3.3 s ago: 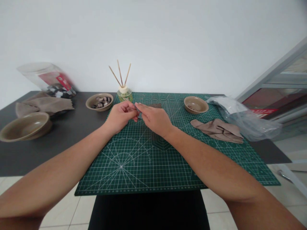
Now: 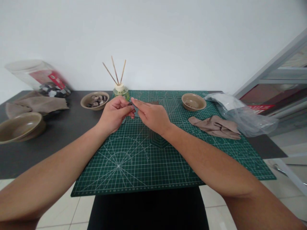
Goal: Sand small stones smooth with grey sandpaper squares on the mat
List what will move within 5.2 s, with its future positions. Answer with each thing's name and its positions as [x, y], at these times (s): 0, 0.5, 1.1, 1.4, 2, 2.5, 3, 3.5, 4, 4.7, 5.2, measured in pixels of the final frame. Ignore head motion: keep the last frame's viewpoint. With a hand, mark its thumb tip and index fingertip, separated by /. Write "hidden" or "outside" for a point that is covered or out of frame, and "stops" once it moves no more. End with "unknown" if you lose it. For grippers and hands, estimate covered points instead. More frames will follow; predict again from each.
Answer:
folded grey sandpaper square: [134, 106] [134, 107] [134, 106] [135, 106] [137, 104] [141, 107] [140, 105] stops
left hand: [136, 109]/[127, 108] [135, 109]/[127, 108] [134, 108]/[126, 106] [134, 108]/[126, 106] [132, 105]/[124, 102] [138, 111]/[132, 103] [136, 107]/[131, 103] [137, 110]/[132, 106] [138, 110]/[131, 106] [138, 112]/[131, 107] [139, 114]/[132, 109]
right hand: [139, 109]/[128, 98] [139, 110]/[128, 99] [139, 109]/[128, 99] [139, 109]/[129, 98] [141, 108]/[133, 100] [140, 107]/[132, 103] [138, 104]/[132, 103] [136, 108]/[136, 106] [134, 108]/[138, 107] stops

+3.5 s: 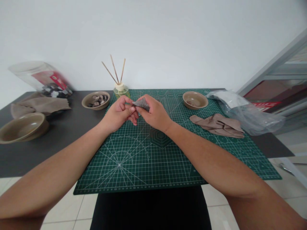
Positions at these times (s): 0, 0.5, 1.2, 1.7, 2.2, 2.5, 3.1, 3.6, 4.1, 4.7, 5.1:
right hand: [136, 107]/[136, 105] [134, 107]/[138, 106] [135, 106]/[139, 107] [135, 106]/[139, 107] [135, 107]/[141, 109] [136, 108]/[138, 109] [133, 107]/[137, 108] [132, 108]/[136, 107] stops

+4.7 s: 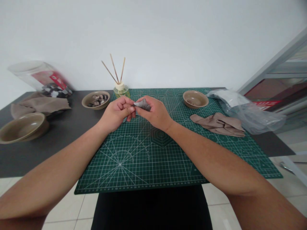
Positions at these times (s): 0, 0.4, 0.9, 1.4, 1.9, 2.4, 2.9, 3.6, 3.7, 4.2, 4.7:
folded grey sandpaper square: [142, 105] [143, 104] [143, 105] [146, 99] [144, 106] [138, 108] [137, 103] [136, 104] stops
right hand: [132, 108]/[135, 106] [133, 108]/[135, 106] [133, 109]/[136, 106] [141, 100]/[138, 99] [139, 105]/[134, 106] [138, 109]/[129, 105] [139, 108]/[131, 102] stops

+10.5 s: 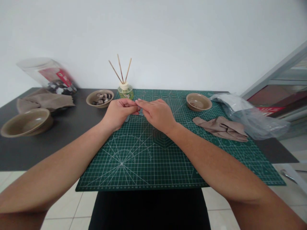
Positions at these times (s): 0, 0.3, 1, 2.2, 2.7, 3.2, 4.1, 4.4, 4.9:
folded grey sandpaper square: [139, 101] [141, 99] [140, 99] [140, 101] [141, 101] [140, 100] [146, 104] [145, 108] [144, 108]

